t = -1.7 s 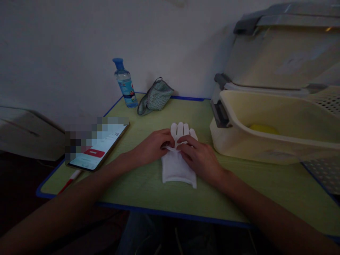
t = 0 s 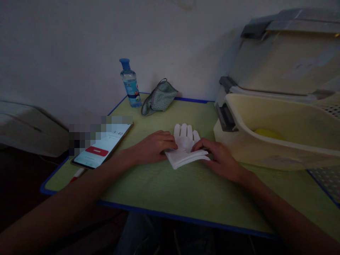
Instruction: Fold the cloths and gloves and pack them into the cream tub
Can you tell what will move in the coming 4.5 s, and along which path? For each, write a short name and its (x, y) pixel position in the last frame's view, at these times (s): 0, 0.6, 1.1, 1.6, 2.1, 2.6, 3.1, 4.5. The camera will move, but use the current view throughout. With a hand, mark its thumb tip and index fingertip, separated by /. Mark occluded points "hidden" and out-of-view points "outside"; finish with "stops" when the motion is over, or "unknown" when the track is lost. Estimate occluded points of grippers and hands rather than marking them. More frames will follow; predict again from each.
white gloves: (184, 149) (184, 152) (184, 144) (184, 143) (182, 144) (182, 144) (184, 143) (186, 155)
left hand: (170, 154)/(178, 151) (172, 155)/(175, 157) (175, 141)/(174, 140) (173, 140)/(173, 129) (176, 144)/(186, 139) (175, 145)/(184, 135) (183, 163)/(184, 136) (186, 152)/(192, 140)
right hand: (199, 156)/(194, 155) (196, 156)/(192, 159) (195, 143)/(196, 131) (194, 141)/(194, 131) (192, 142)/(183, 137) (192, 145)/(183, 134) (193, 156)/(185, 149) (194, 153)/(191, 156)

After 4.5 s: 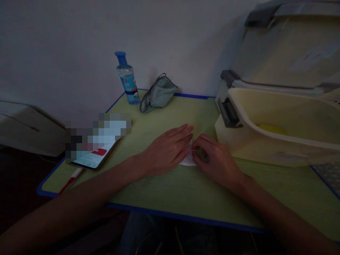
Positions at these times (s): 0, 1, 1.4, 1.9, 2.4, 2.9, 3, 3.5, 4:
white gloves: (188, 153) (176, 149) stops
left hand: (188, 149)/(193, 137) (169, 129)/(171, 131) (166, 138)/(166, 138) (166, 140)/(166, 139) (165, 137)/(166, 134) (162, 135)/(170, 140) (162, 134)/(169, 140) (164, 138)/(166, 139) (167, 140)/(172, 150)
right hand: (195, 151)/(193, 153) (189, 154)/(186, 156) (184, 159)/(179, 157) (183, 160)/(179, 158) (183, 159)/(178, 154) (179, 161)/(174, 154) (179, 161)/(173, 153) (178, 161)/(172, 151) (179, 161)/(178, 160)

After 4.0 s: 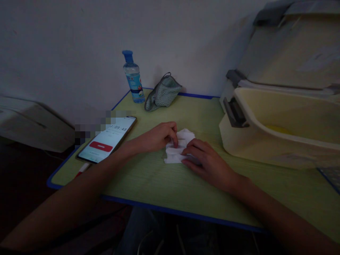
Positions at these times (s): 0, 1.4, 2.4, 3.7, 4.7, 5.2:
white gloves: (179, 147) (180, 147) (187, 143) (183, 144) (190, 146) (189, 140)
left hand: (171, 138)/(177, 149) (173, 142)/(180, 150) (176, 146)/(180, 149) (176, 133)/(175, 138) (184, 142)/(187, 139) (185, 144)/(189, 140)
right hand: (184, 160)/(183, 158) (192, 152)/(183, 150) (196, 151)/(192, 147) (193, 139)/(193, 136) (190, 150)/(184, 143) (193, 141)/(193, 134)

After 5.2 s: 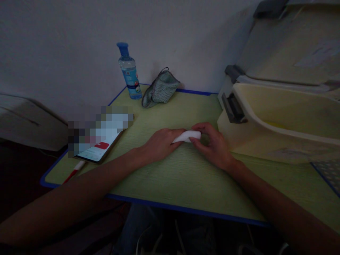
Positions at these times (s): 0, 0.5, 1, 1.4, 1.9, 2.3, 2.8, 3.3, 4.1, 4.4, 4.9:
white gloves: (188, 136) (189, 144) (191, 146) (192, 146) (191, 143) (191, 143) (191, 142) (190, 143) (191, 144) (201, 141) outside
left hand: (183, 141)/(187, 136) (193, 150)/(190, 152) (196, 162)/(198, 158) (197, 160)/(196, 158) (194, 155)/(196, 154) (190, 155)/(196, 153) (187, 151)/(195, 149) (186, 150)/(194, 149) (188, 154)/(195, 153) (201, 159)/(198, 155) outside/(307, 129)
right hand: (191, 137)/(191, 131) (192, 135)/(192, 132) (195, 134)/(195, 132) (196, 133)/(197, 133) (189, 144)/(194, 135) (190, 141)/(196, 137) (190, 140)/(196, 135) (190, 141)/(197, 137) (192, 143)/(197, 139) (201, 142)/(206, 136) outside

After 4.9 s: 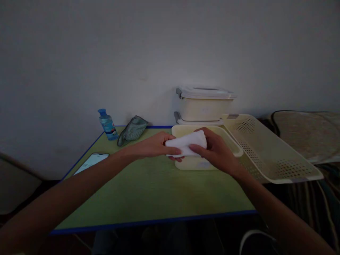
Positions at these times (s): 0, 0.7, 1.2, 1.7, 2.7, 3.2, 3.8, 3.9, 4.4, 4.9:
white gloves: (186, 144) (202, 132) (196, 142) (195, 158) (196, 162) stops
cream tub with grey latch: (205, 150) (205, 150) (208, 153) (206, 156) stops
left hand: (183, 155)/(182, 154) (195, 148)/(189, 142) (194, 170)/(180, 167) (194, 166)/(180, 169) (193, 162)/(180, 168) (193, 162)/(180, 168) (192, 167)/(180, 168) (192, 167)/(180, 168) (192, 163)/(180, 168) (192, 166)/(180, 168)
right hand: (188, 145)/(194, 141) (203, 130)/(204, 129) (197, 139)/(198, 140) (196, 152)/(195, 152) (197, 158)/(198, 160) (197, 166)/(193, 161) (199, 163)/(196, 161) (199, 158)/(197, 160) (199, 170)/(192, 157) (201, 170)/(192, 157)

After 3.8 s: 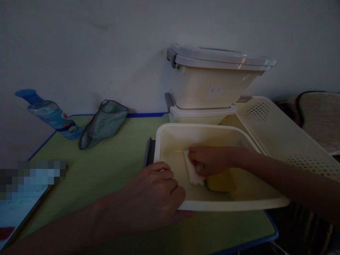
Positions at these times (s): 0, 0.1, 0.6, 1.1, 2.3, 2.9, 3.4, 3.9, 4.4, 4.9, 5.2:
white gloves: (194, 169) (194, 169) (193, 168) (193, 168) (185, 171) stops
cream tub with grey latch: (214, 168) (213, 168) (213, 168) (214, 167) (207, 171) (208, 169) (208, 169) (211, 170) (214, 156) (218, 155) (218, 155)
grey-green cloth mask: (106, 121) (106, 121) (106, 121) (106, 121) (106, 121) (103, 120) (102, 122) (96, 129) (96, 129) (101, 124) (110, 122)
left hand: (195, 208)/(173, 202) (195, 208)/(173, 201) (197, 207)/(172, 201) (195, 207)/(173, 201) (145, 186)/(150, 147) (118, 125)/(109, 113) (125, 129)/(120, 114) (159, 151)/(165, 129) (160, 131)/(167, 129) (117, 120)/(108, 110) (121, 129)/(119, 120)
right hand: (201, 170)/(195, 167) (201, 165)/(197, 166) (200, 182)/(190, 160) (203, 182)/(190, 160) outside (117, 186)/(115, 189) (129, 223)/(126, 226) (194, 207)/(192, 205) (204, 190)/(202, 187) (136, 201)/(132, 196) (124, 176)/(125, 159)

